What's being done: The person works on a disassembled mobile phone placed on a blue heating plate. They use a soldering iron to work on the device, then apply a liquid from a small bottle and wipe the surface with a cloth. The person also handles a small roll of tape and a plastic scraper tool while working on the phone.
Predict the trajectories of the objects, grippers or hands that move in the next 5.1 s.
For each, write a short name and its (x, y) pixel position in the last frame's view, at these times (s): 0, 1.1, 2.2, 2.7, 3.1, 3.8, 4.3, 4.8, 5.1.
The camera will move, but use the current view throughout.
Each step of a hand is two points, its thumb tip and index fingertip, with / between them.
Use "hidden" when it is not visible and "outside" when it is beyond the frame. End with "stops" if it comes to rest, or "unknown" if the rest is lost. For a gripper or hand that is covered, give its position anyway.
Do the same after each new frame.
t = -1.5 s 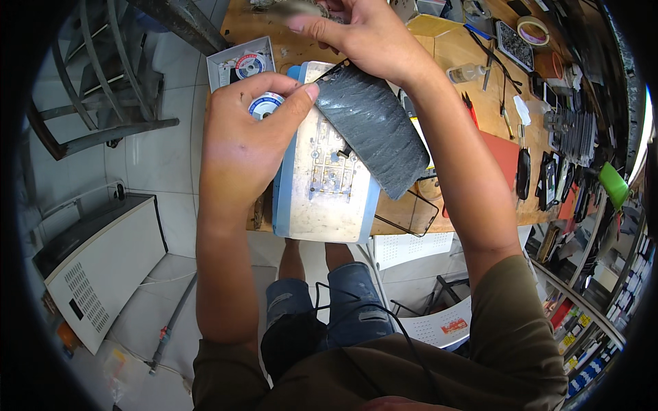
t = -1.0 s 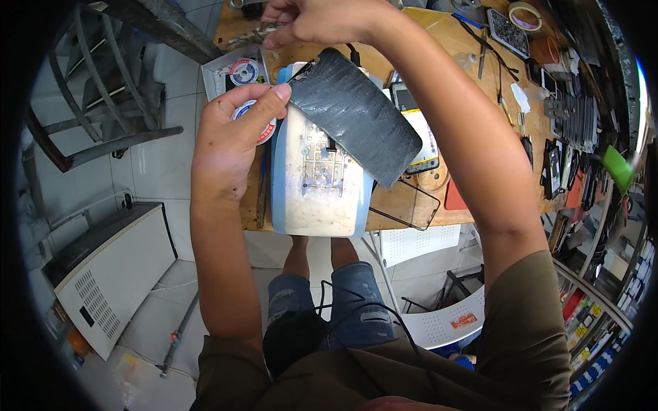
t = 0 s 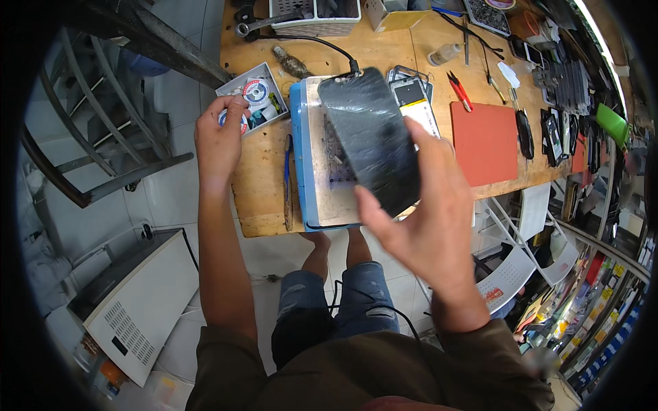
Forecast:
black phone screen panel: (372, 140) (334, 154) (342, 148) stops
small blue-and-white wire spool: (232, 121) hidden (254, 114) stops
flat metal scraper blade: hidden hidden (523, 152) (523, 152) (512, 151) (430, 203) (298, 199) (332, 125) (334, 126)
left hand: (243, 98)/(247, 104) (296, 102)/(294, 93) (212, 261)/(212, 260) (228, 260)/(227, 259) (222, 255)/(221, 256) (324, 175)/(328, 167) (291, 154)/(288, 157) (310, 94)/(312, 87) (318, 93)/(323, 88)
right hand: (370, 190)/(412, 120) (317, 201)/(372, 148) (318, 291)/(323, 287) (507, 141)/(506, 139) (517, 159)/(519, 159) (446, 235)/(452, 234) (301, 218)/(304, 204) (328, 161)/(338, 147) (331, 159)/(340, 144)

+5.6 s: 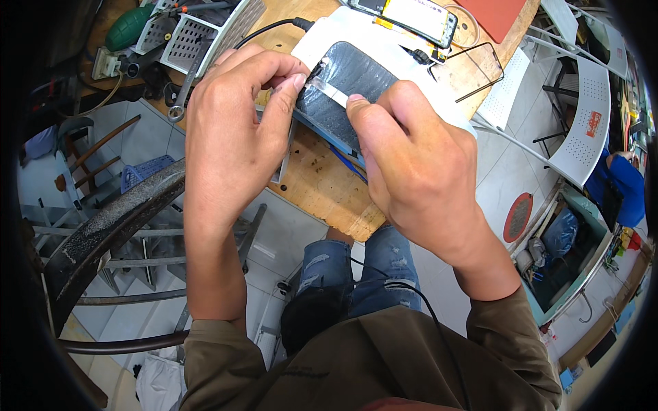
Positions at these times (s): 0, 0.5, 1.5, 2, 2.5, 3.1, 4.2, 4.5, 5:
black phone screen panel: (362, 103) (362, 103) (362, 103) (371, 117) stops
flat metal scraper blade: (339, 97) (334, 95) (335, 100) (415, 71) (443, 85) (395, 106) (398, 113) (396, 109) (400, 85)
left hand: (292, 81)/(293, 74) (292, 73)/(291, 63) (293, 71)/(290, 63) (307, 81)/(311, 67) (277, 114)/(276, 99) (287, 114)/(305, 91) (289, 116)/(304, 97) (280, 99)/(297, 82) (237, 95)/(234, 76)
right hand: (372, 131)/(358, 107) (370, 130)/(358, 109) (371, 131)/(364, 117) (428, 110)/(430, 85) (395, 130)/(418, 99) (382, 182)/(417, 102) (388, 185)/(424, 107) (388, 182)/(423, 104) (423, 124)/(424, 89)

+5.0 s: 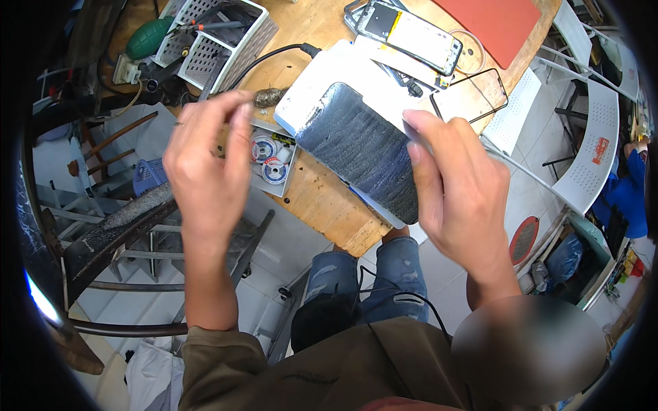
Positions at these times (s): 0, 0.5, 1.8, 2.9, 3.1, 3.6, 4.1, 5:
flat metal scraper blade: (392, 117) (359, 106) (428, 130) (382, 121) (358, 123) (347, 109) (347, 106) (342, 116)
left hand: (246, 117)/(243, 100) (303, 121)/(303, 105) (272, 144)/(269, 128) (298, 119)/(303, 105) (303, 113)/(303, 82) (305, 114)/(291, 72) (261, 95)/(258, 78) (304, 118)/(306, 113)
right hand: (413, 153)/(414, 122) (393, 123)/(386, 105) (416, 181)/(439, 130) (418, 149)/(410, 123) (405, 158)/(397, 130) (394, 138)/(379, 111) (387, 131)/(383, 109) (387, 143)/(372, 117)

